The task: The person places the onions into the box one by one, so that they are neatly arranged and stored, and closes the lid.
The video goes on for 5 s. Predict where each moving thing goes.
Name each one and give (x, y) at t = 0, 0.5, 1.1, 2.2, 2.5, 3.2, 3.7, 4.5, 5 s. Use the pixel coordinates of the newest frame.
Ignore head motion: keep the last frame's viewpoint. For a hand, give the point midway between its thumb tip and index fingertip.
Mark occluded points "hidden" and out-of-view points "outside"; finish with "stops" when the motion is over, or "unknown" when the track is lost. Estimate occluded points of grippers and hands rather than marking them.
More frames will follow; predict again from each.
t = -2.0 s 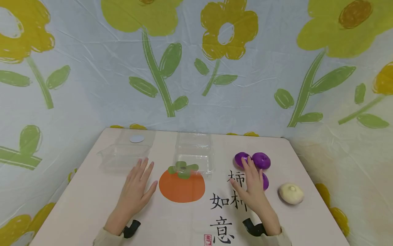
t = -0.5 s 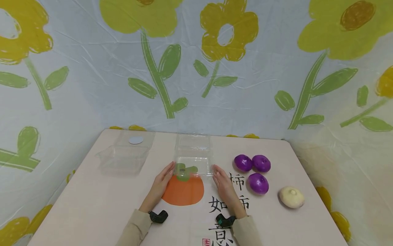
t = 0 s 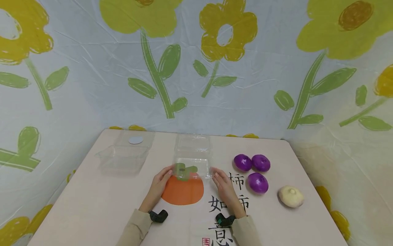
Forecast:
clear plastic clamshell box: (192, 162) (192, 165) (192, 169) (191, 180) stops
left hand: (173, 170) (175, 174) (174, 178) (172, 186) (172, 186) (172, 186) (172, 179) (177, 184) (176, 185)
right hand: (215, 172) (214, 176) (214, 181) (214, 185) (214, 186) stops

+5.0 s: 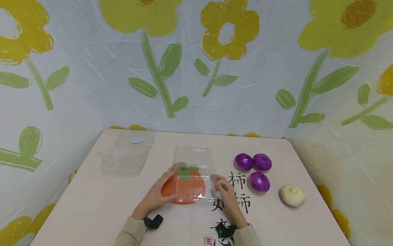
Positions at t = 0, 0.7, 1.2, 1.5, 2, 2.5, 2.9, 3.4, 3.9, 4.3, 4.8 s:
purple onion: (260, 182) (260, 182) (260, 182) (260, 182) (260, 182) (259, 181) (260, 182) (259, 182) (261, 179) (256, 173) (246, 167)
right hand: (216, 188) (219, 184) (249, 173) (274, 173) (272, 177) (265, 178) (261, 180) (261, 181) (263, 178) (258, 171) (247, 166)

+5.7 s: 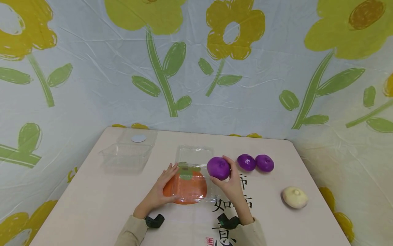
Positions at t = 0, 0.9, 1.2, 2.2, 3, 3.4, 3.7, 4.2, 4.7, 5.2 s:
purple onion: (219, 168) (193, 179) (190, 180) stops
right hand: (218, 168) (191, 179) (188, 181) (184, 179) (187, 182) (189, 180) (200, 172) (230, 162) (248, 162) (250, 165)

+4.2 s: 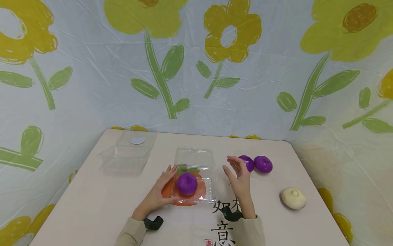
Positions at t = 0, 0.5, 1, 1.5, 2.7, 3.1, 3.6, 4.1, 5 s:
purple onion: (246, 163) (246, 163) (245, 163) (244, 164) (243, 165) (245, 162) (243, 159) (232, 165) (210, 186)
right hand: (228, 163) (246, 163) (248, 166) (246, 165) (244, 165) (246, 163) (246, 161) (234, 167) (209, 187)

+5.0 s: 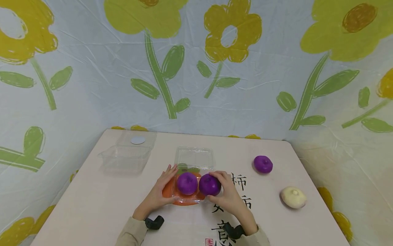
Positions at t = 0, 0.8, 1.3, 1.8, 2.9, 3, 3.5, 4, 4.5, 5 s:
right hand: (209, 187) (204, 189) (205, 186) (212, 181) (217, 174) (217, 174) (217, 174) (217, 172) (217, 173) (217, 176)

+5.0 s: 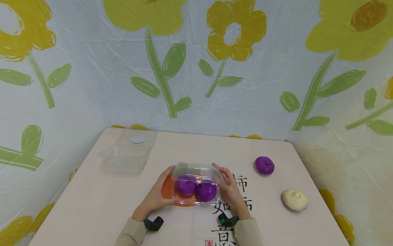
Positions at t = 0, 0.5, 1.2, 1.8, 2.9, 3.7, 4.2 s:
left hand: (177, 184) (175, 183) (175, 182) (177, 184) (174, 197) (178, 202) (178, 202)
right hand: (217, 177) (216, 178) (222, 177) (221, 187) (220, 198) (218, 204) (218, 203)

